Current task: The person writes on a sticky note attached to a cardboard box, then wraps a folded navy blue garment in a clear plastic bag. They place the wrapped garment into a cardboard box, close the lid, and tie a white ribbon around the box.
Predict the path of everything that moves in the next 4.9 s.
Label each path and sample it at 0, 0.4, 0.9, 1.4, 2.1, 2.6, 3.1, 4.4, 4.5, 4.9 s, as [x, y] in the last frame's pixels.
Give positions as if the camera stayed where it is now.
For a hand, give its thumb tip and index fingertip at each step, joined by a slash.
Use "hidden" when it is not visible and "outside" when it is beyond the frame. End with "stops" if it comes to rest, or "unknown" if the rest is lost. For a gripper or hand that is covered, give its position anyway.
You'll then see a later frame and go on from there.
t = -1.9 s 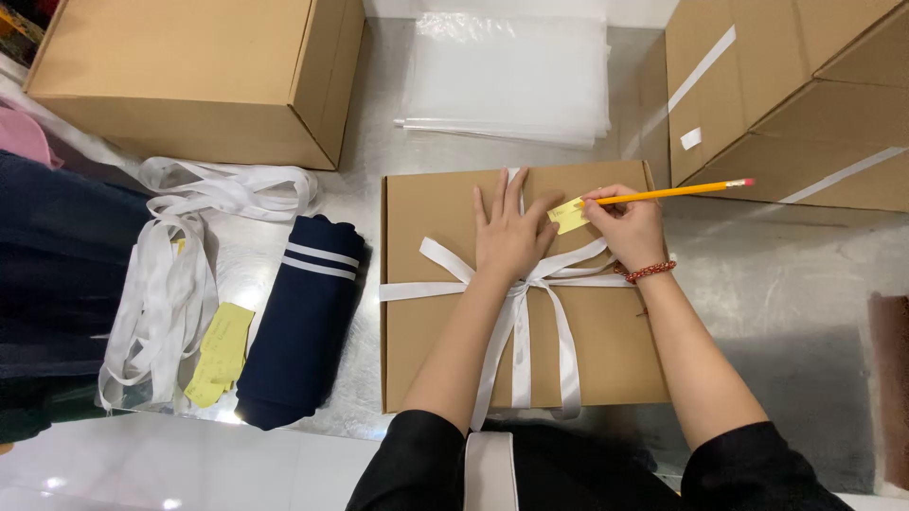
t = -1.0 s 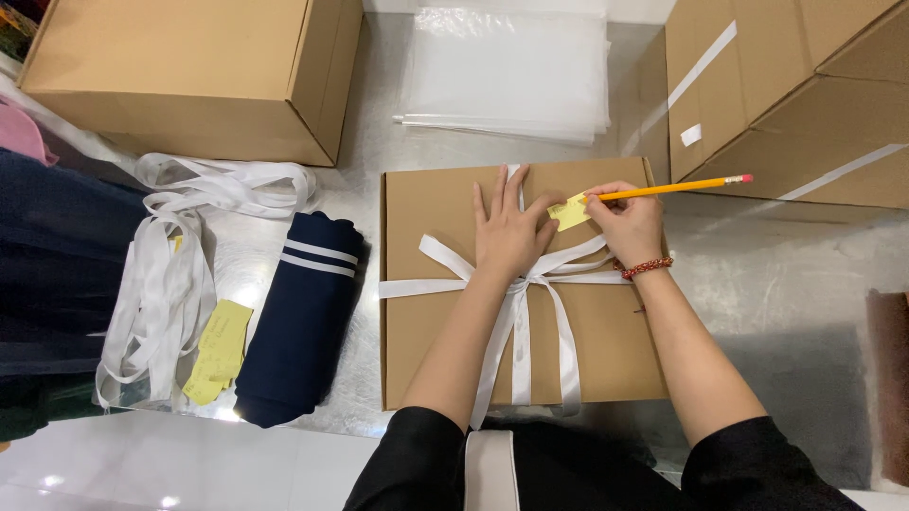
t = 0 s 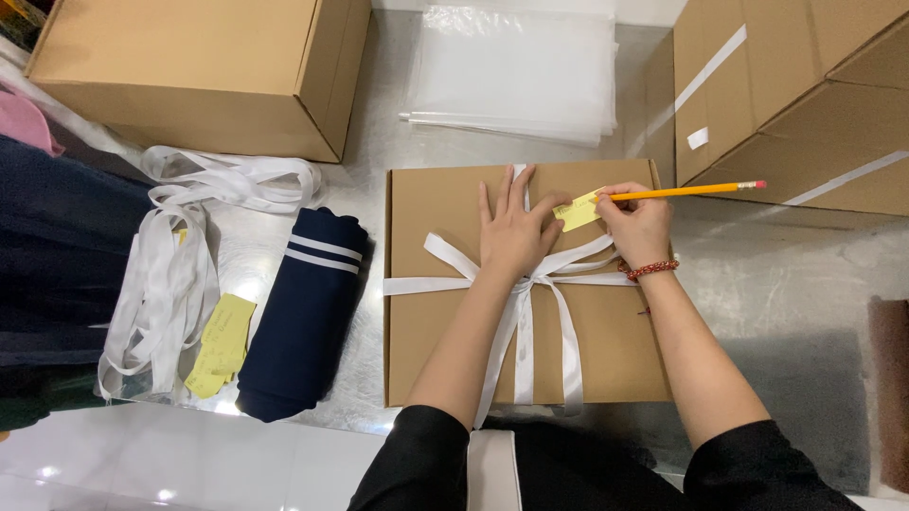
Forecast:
yellow pencil: [682, 192] [678, 202] [679, 226] [654, 220] [636, 224] [644, 216] [648, 216] [696, 203] [695, 204] [654, 203]
left hand: [560, 225]/[565, 203] [560, 227]/[564, 204] [553, 217]/[555, 196] [551, 206]/[545, 194] [551, 216]/[543, 199] [551, 215]/[543, 197] [555, 216]/[546, 199] [549, 223]/[548, 199] stops
right hand: [603, 201]/[601, 195] [605, 205]/[604, 199] [611, 188]/[612, 181] [572, 207]/[574, 195] [563, 218]/[561, 210] [569, 215]/[565, 209] [574, 215]/[573, 207] [631, 178]/[628, 171] [628, 179]/[626, 172] [575, 209]/[576, 200]

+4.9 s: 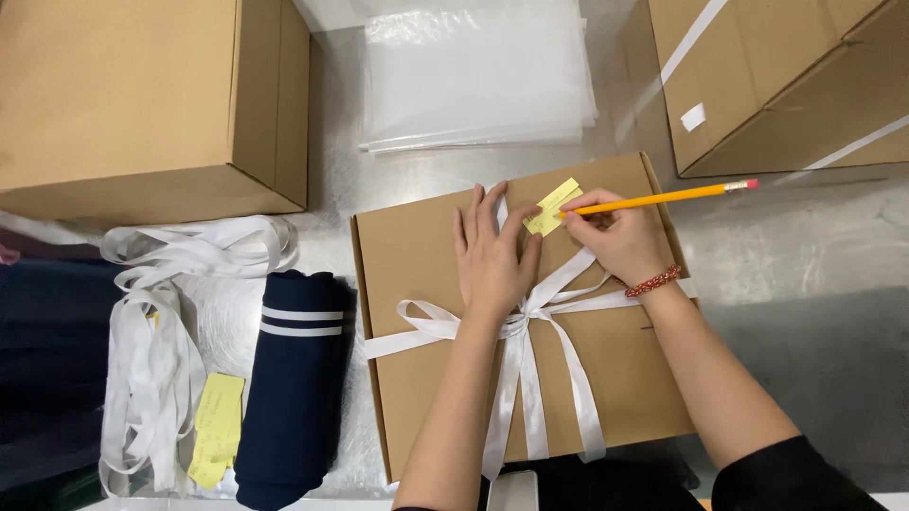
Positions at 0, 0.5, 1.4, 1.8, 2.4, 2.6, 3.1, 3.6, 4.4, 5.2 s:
yellow pencil: [658, 199] [653, 190] [642, 194] [645, 189] [653, 186] [653, 185] [656, 186] [659, 189] [554, 294] [557, 263]
yellow sticky note: [554, 207] [554, 207] [554, 207] [554, 207] [554, 207] [554, 207] [554, 207] [554, 207] [546, 219] [526, 224]
left hand: [537, 240]/[535, 212] [537, 238]/[535, 208] [534, 235]/[531, 207] [534, 234]/[531, 207] [533, 234]/[530, 207] [533, 235]/[530, 206] [533, 236]/[530, 208] [532, 234]/[529, 207] [521, 231]/[503, 189] [506, 250]/[501, 215]
right hand: [567, 219]/[566, 209] [569, 215]/[568, 207] [560, 213]/[555, 205] [566, 209]/[563, 203] [576, 206]/[570, 199] [574, 206]/[569, 199] [580, 201]/[575, 195] [581, 198]/[576, 191] [546, 239]/[530, 227] [543, 213]/[529, 198]

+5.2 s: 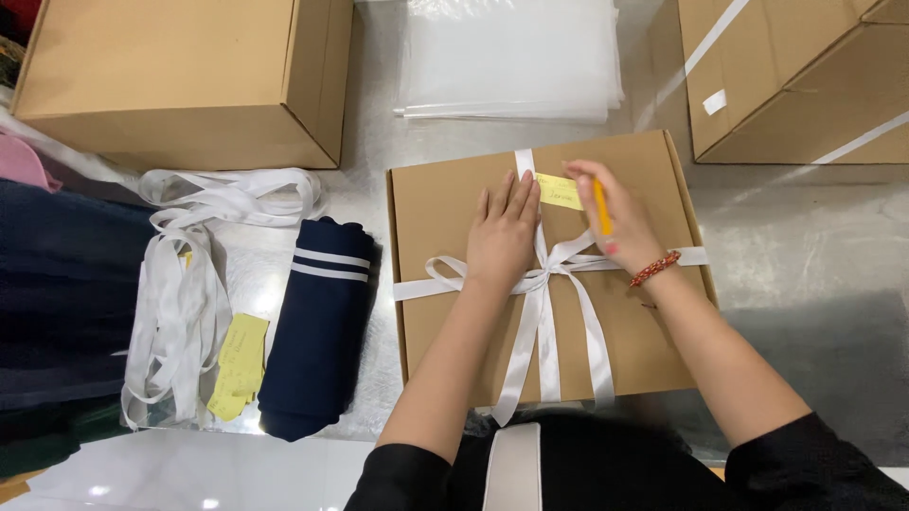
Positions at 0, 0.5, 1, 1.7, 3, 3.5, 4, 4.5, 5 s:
yellow pencil: [604, 213] [560, 160] [311, 346] [271, 326] [318, 320] stops
cardboard box tied with white ribbon: [543, 273] [543, 273] [543, 273] [543, 273] [603, 224] [822, 92] outside outside hidden
left hand: [537, 217]/[537, 183] [513, 176]/[510, 152] [290, 343]/[289, 329] [275, 362]/[263, 354] [473, 258]/[441, 247] [537, 167]/[527, 145] outside outside outside
right hand: [585, 178]/[570, 165] [572, 216]/[581, 246] [410, 316]/[387, 284] [484, 267]/[478, 251] [759, 274]/[743, 254] outside outside outside outside

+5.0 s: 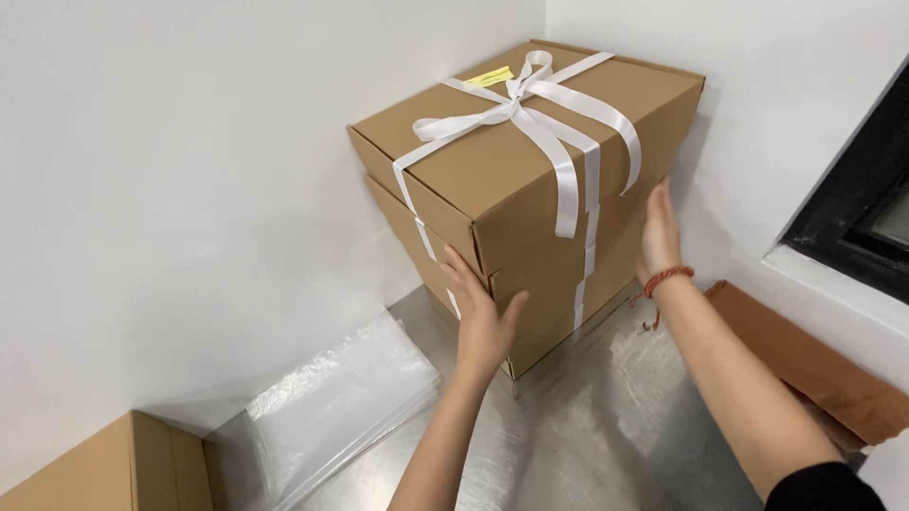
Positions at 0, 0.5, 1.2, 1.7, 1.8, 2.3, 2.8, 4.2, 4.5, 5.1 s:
clear plastic bag: hidden hidden hidden hidden hidden [373, 381] [371, 382] [382, 403] [381, 404] [383, 393]
left hand: [524, 289]/[442, 241] [516, 288]/[441, 247] outside outside outside/[326, 488] [348, 480]/[325, 473] [340, 486]/[317, 483] [319, 490]/[315, 501] [309, 493]/[311, 499] [302, 461]/[272, 445]
right hand: [663, 188]/[669, 181] [593, 236]/[626, 213] [445, 420]/[448, 401] [457, 390]/[454, 371] [466, 376]/[464, 356] [470, 362]/[471, 346] [462, 362]/[474, 357] [469, 396]/[477, 389] [466, 377]/[470, 376] [470, 343]/[475, 342]

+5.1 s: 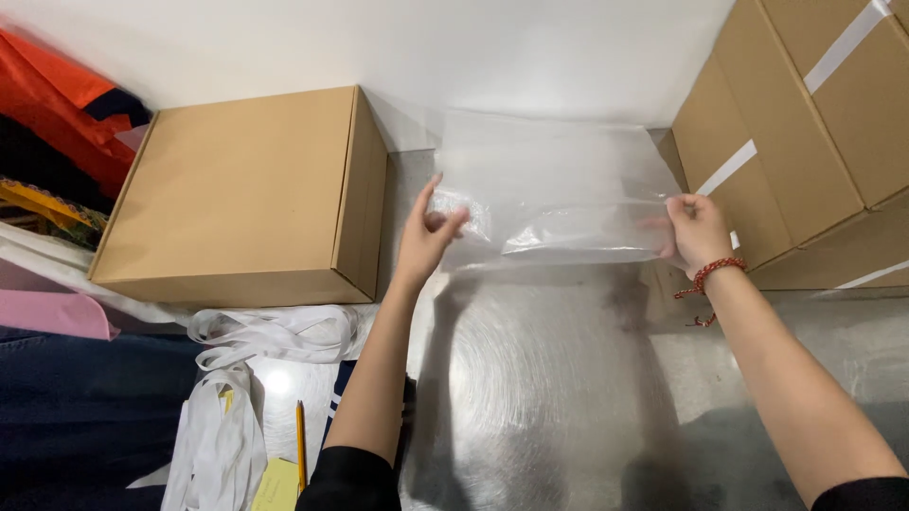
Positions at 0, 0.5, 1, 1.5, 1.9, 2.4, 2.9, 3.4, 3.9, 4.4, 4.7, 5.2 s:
clear plastic bag: [557, 196] [551, 294] [572, 288] [564, 258] [574, 269] [579, 267] [589, 291] [585, 298] [581, 310] [589, 298] [584, 302] [586, 308]
clear plastic bag: [551, 206] [544, 301] [552, 310] [536, 317] [507, 327] [508, 346] [513, 346] [514, 326] [487, 303] [523, 163] [474, 258] [474, 258]
left hand: [466, 212]/[439, 180] [460, 265]/[454, 273] [473, 327]/[454, 302] [505, 314]/[440, 310] [472, 312]/[437, 293] [412, 294]/[426, 289] [456, 284]/[455, 263] [450, 273]/[452, 264] [438, 240]/[440, 243] [512, 171]/[518, 99] [541, 315]/[535, 285] [546, 412]/[544, 398]
right hand: [674, 200]/[673, 202] [642, 299]/[636, 289] [664, 274]/[663, 277] [616, 317]/[612, 322] [552, 375]/[548, 388] [619, 286]/[618, 265] [610, 358]/[613, 321] [643, 318]/[653, 295] [660, 321]/[663, 322] [624, 385]/[627, 400] [584, 382]/[584, 382] [555, 399]/[546, 391]

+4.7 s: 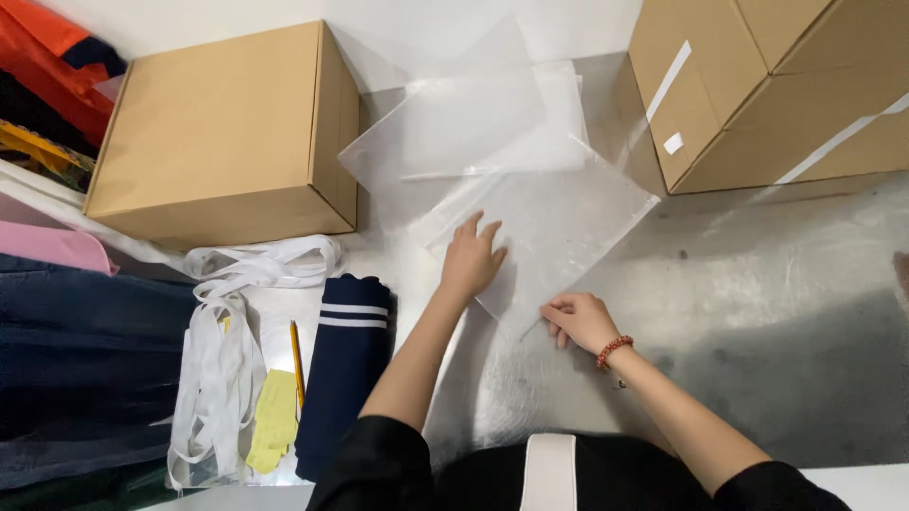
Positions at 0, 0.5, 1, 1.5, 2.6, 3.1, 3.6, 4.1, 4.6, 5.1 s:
clear plastic bag: [540, 234] [538, 239] [514, 248] [516, 247] [510, 256] [498, 251] [474, 277] stops
rolled navy garment with white stripes: [344, 376] [344, 376] [344, 376] [344, 376] [344, 376] [344, 376] [308, 354] [355, 364] [405, 331] [551, 309]
left hand: [503, 252]/[498, 225] [508, 340]/[506, 327] [485, 338]/[478, 343] [492, 320]/[501, 293] [469, 322]/[483, 279] [478, 323]/[491, 292] [344, 312]/[316, 291] [368, 336]/[328, 345] [408, 288]/[387, 287] [506, 253]/[517, 256]
right hand: [545, 313]/[547, 315] [516, 328]/[511, 324] [630, 223]/[626, 225] [550, 248]/[535, 254] [454, 228]/[462, 177] [474, 297]/[458, 247] [491, 367]/[485, 362] [403, 356]/[416, 341] [431, 283]/[435, 267] [576, 255]/[546, 262]

